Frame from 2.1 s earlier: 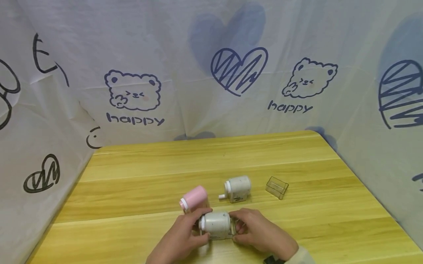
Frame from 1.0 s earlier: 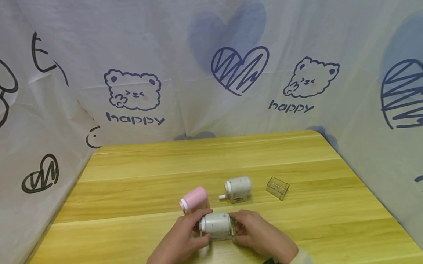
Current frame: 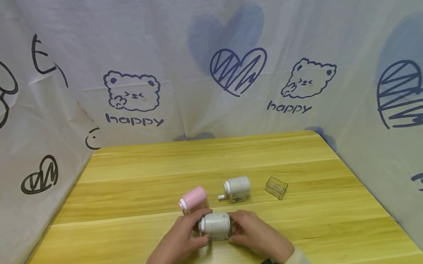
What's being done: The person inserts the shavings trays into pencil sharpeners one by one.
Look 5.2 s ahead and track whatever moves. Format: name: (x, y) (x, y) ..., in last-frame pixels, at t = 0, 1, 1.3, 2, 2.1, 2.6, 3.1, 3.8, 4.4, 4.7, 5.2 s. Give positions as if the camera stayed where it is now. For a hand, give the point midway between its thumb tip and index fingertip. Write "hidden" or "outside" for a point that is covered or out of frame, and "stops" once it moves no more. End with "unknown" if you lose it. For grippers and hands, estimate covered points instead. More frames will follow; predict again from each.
white pencil sharpener: (215, 227) (216, 227) (215, 228) (215, 228) (215, 228) (215, 228) (216, 228) (259, 222) (314, 207) stops
white pencil sharpener: (237, 189) (237, 189) (237, 189) (237, 189) (237, 189) (237, 189) (237, 189) (237, 189) (237, 189) (240, 188) (238, 199)
left hand: (210, 219) (210, 220) (210, 220) (210, 220) (210, 220) (210, 219) (210, 220) (217, 211) (229, 192) (232, 184) (231, 194)
right hand: (224, 226) (222, 225) (222, 224) (221, 225) (221, 225) (220, 225) (219, 219) (261, 216) (312, 204) (316, 188) (282, 176)

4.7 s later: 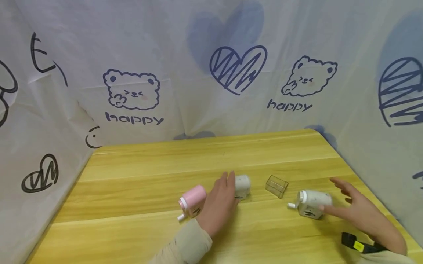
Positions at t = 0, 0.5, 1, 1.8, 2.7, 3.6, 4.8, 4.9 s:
white pencil sharpener: (241, 187) (238, 198) (225, 214) (221, 220) (220, 220) hidden hidden (221, 220)
clear plastic shavings tray: (277, 186) (277, 186) (276, 186) (271, 184) (246, 210) (244, 217) stops
left hand: (232, 183) (231, 193) (219, 209) (215, 214) (214, 215) unknown
right hand: (317, 187) (283, 174) (277, 191) (271, 186) (247, 207) (246, 214) stops

